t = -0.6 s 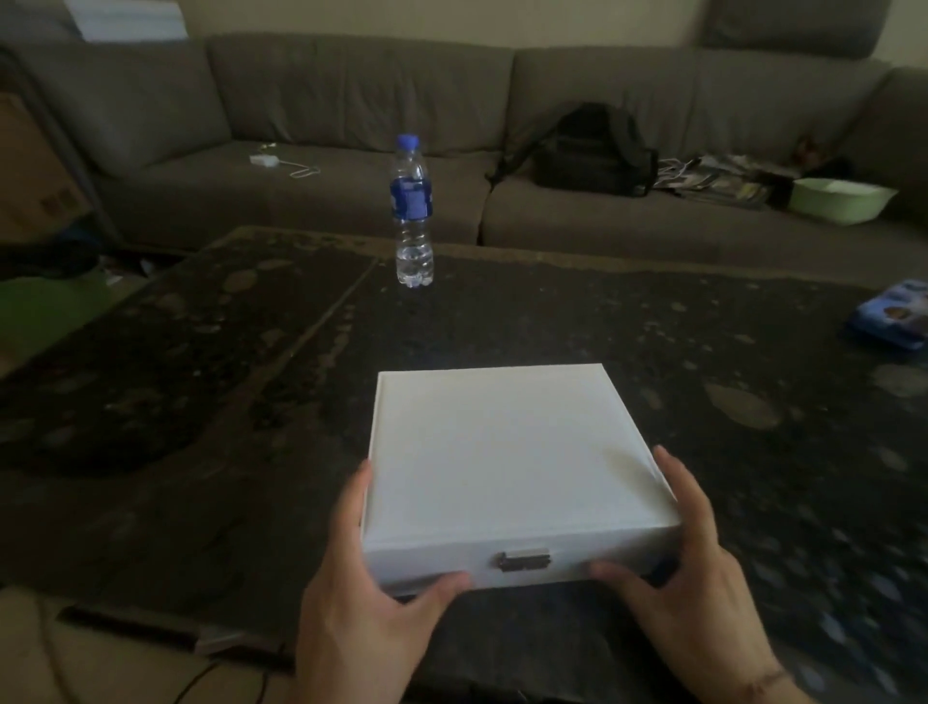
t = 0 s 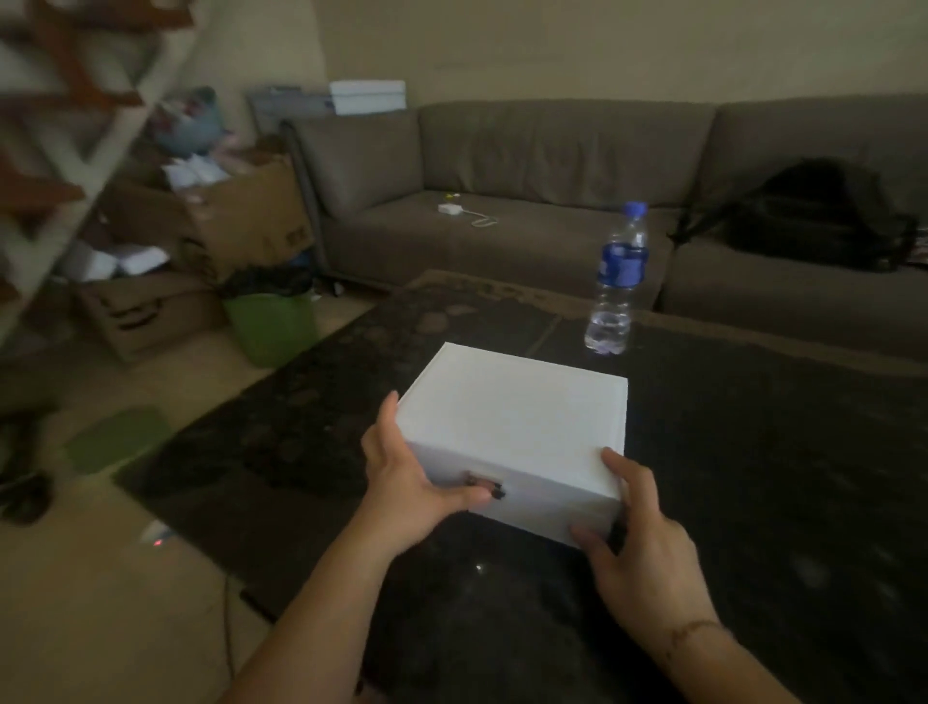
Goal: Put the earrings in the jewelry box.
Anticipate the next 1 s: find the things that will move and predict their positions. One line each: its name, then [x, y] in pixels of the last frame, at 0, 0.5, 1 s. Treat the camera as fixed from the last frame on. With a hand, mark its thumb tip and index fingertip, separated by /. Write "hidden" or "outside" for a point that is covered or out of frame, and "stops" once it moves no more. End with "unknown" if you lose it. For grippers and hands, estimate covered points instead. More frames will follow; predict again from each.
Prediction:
white jewelry box: [513, 435] [372, 360] [365, 348]
left hand: [484, 491]/[392, 384] [339, 396]/[277, 328] [323, 385]/[264, 323]
right hand: [573, 527]/[608, 442] [408, 428]/[415, 362] [395, 423]/[398, 350]

